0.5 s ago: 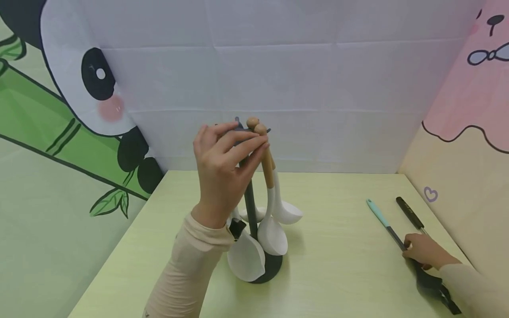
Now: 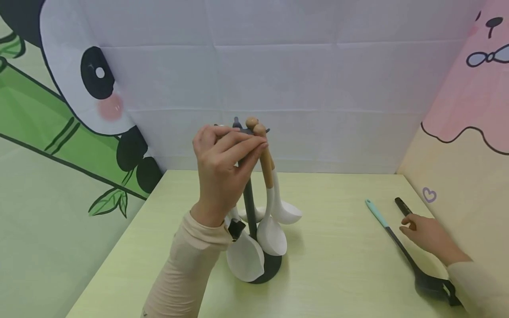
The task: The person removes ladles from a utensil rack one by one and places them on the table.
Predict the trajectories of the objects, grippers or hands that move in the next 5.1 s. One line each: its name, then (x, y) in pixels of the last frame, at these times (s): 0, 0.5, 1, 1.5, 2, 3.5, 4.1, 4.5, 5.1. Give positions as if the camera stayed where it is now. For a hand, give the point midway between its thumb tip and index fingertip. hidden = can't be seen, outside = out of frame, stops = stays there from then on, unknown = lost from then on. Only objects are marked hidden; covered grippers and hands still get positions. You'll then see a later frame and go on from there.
white ladle with wooden handle: (270, 189) (270, 189) (270, 189) (270, 189) (269, 198) (271, 195) (270, 192) (273, 194) (278, 196)
left hand: (258, 145) (253, 149) (253, 151) (252, 151) (249, 152) stops
right hand: (392, 226) (341, 212) (309, 202) (282, 200) (259, 207) (257, 208) (258, 206) (261, 207) (266, 210)

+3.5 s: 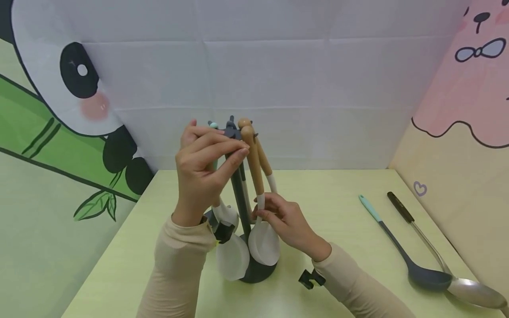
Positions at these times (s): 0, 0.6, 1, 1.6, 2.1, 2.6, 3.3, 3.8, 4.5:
white ladle with wooden handle: (261, 196) (261, 194) (264, 195) (269, 197) (272, 198) (278, 200) (288, 202) (304, 200) (320, 203)
right hand: (250, 209) (250, 207) (253, 207) (258, 210) (260, 210) (266, 213) (278, 215) (292, 212) (308, 213)

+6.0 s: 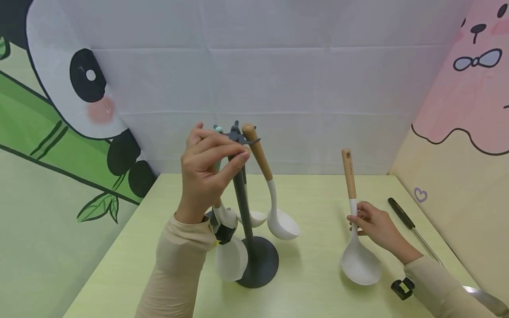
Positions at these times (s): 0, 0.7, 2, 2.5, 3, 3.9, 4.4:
white ladle with wooden handle: (353, 206) (364, 207) (369, 218) (370, 221) (370, 224) (371, 228) (370, 231)
right hand: (342, 216) (351, 215) (357, 225) (358, 228) (359, 230) stops

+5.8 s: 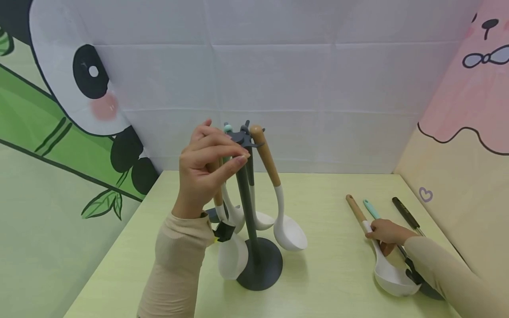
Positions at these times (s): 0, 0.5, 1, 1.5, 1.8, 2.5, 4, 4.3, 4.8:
right hand: (361, 235) (360, 236) (361, 237) (364, 235) (364, 230) (359, 227) (276, 203) (272, 205) (269, 210)

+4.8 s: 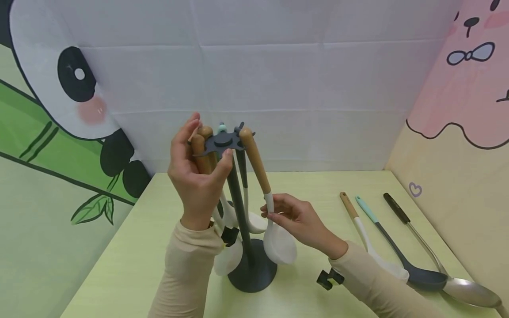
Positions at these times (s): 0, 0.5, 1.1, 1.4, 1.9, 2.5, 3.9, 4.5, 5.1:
white ladle with wooden handle: (269, 197) (269, 200) (269, 206) (266, 209) (263, 213) (262, 213) (266, 212) (274, 210) (289, 204)
right hand: (260, 210) (261, 213) (260, 219) (258, 224) (256, 227) (255, 228) (259, 225) (266, 223) (279, 219)

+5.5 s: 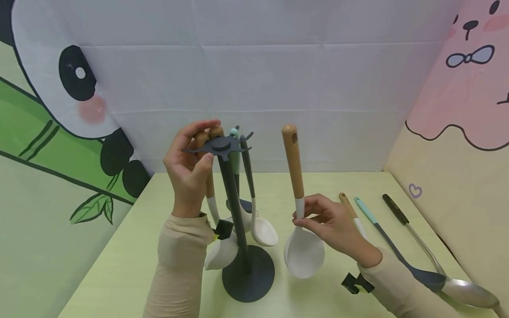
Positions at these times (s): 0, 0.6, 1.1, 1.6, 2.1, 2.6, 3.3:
white ladle with wooden handle: (300, 201) (315, 197) (326, 195) (335, 196) (338, 197) (340, 202) (342, 212)
right hand: (290, 216) (305, 209) (316, 206) (324, 205) (328, 205) (331, 210) (331, 218)

